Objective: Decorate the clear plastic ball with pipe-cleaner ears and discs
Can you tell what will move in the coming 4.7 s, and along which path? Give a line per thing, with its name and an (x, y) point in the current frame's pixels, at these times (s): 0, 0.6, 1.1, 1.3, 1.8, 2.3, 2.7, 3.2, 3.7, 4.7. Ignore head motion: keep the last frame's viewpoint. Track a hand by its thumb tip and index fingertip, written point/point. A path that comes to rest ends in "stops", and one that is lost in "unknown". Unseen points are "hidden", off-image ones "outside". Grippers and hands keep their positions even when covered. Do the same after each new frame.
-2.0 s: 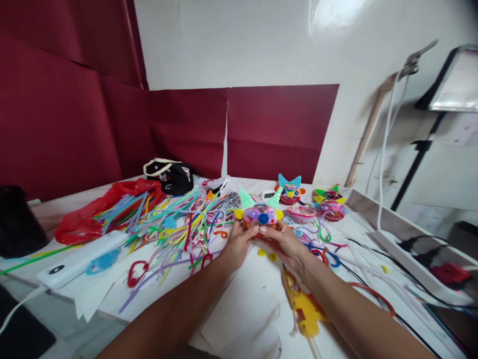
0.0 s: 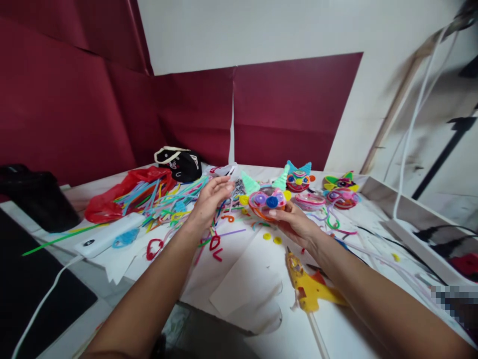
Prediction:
decorated clear ball with mint-green ears and blue nose: (267, 201) (241, 208) (235, 208) (235, 209) (234, 210) (237, 216) (238, 217) (242, 212) (234, 217) (225, 221)
left hand: (232, 186)/(230, 180) (227, 217)/(228, 199) (236, 222)/(235, 210) (234, 221)/(231, 210) (233, 221)/(228, 210) (237, 226)/(232, 209) (238, 228)/(232, 213) (238, 230)/(232, 221) (240, 264)/(245, 271) (242, 264)/(245, 271)
right hand: (268, 213)/(270, 200) (242, 218)/(244, 205) (234, 218)/(238, 205) (232, 219)/(237, 210) (252, 210)/(256, 194) (248, 226)/(233, 188) (246, 227)/(231, 190) (249, 219)/(237, 185) (241, 224)/(225, 194) (230, 226)/(214, 200)

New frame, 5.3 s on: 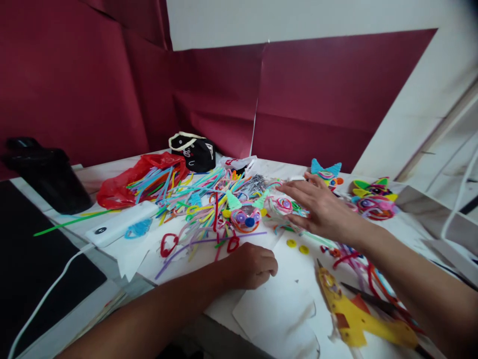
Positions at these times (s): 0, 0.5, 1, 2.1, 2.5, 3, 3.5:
left hand: (266, 270)/(270, 279) (269, 269)/(271, 280) (253, 269)/(253, 277) (237, 247)/(244, 240) (237, 245)/(239, 244) (234, 245)/(233, 238) (233, 214)/(224, 188)
right hand: (286, 212)/(276, 190) (347, 343)/(334, 344) (356, 346)/(343, 351) (345, 355)/outside (339, 353)/outside (345, 351)/(335, 358) (297, 246)/(293, 226)

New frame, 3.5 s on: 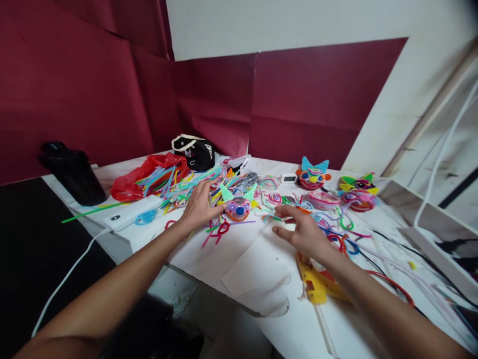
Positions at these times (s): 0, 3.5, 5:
decorated clear ball with mint-green ears and blue nose: (238, 209) (260, 198) (259, 199)
left hand: (225, 204)/(218, 182) (255, 207)/(253, 199) (239, 189)/(244, 189)
right hand: (275, 228)/(274, 213) (267, 205)/(272, 182) (306, 226)/(298, 221)

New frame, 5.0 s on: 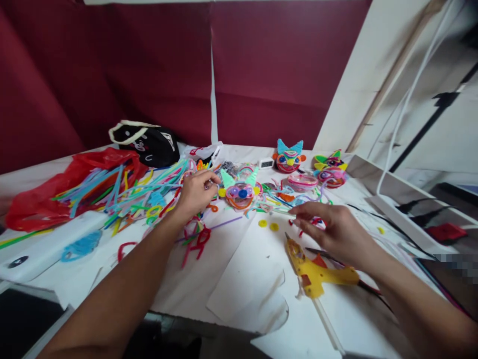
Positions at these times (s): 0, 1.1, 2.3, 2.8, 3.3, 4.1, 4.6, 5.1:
short green pipe-cleaner piece: (261, 210) hidden (288, 219) hidden hidden hidden (248, 207) (243, 207)
left hand: (214, 187)/(220, 186) (261, 209)/(259, 213) (285, 223)/(277, 223) (273, 237)/(277, 241) (269, 234)/(268, 240) (262, 224)/(263, 231) (232, 206)/(235, 212) (228, 208)/(232, 213)
right hand: (298, 221)/(288, 216) (270, 328)/(276, 327) (304, 228)/(294, 213) (286, 239)/(280, 241) (279, 236)/(276, 246) (271, 227)/(267, 234) (248, 206)/(251, 209) (244, 204)/(248, 204)

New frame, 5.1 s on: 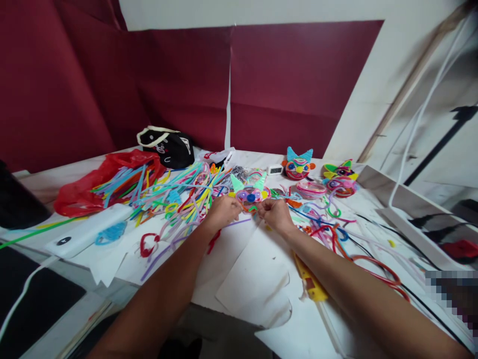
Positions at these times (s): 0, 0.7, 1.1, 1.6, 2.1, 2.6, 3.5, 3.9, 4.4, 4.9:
left hand: (238, 208)/(241, 213) (237, 208)/(238, 214) (238, 207)/(239, 211) (242, 204)/(240, 210) (243, 203)/(240, 208) (243, 201)/(241, 206) (246, 201)/(247, 202) (247, 202)/(247, 204) (247, 200)/(237, 191) (247, 199)/(235, 182)

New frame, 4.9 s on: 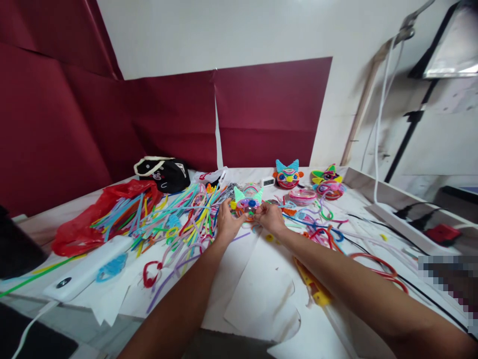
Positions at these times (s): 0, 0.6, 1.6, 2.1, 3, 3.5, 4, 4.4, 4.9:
short green pipe-cleaner piece: (250, 213) (251, 213) (252, 213) (252, 213) (252, 212) (252, 206) (248, 202) stops
left hand: (245, 214)/(232, 199) (248, 216)/(233, 197) (251, 216)/(233, 199) (251, 216)/(233, 200) (251, 215)/(234, 202) (249, 208)/(243, 201) (244, 205)/(240, 199) (244, 205)/(240, 198) (240, 202)/(240, 200)
right hand: (253, 214)/(256, 211) (254, 212)/(258, 210) (257, 215)/(261, 215) (256, 217)/(260, 217) (255, 216)/(259, 215) (254, 208)/(258, 212) (252, 198)/(255, 208) stops

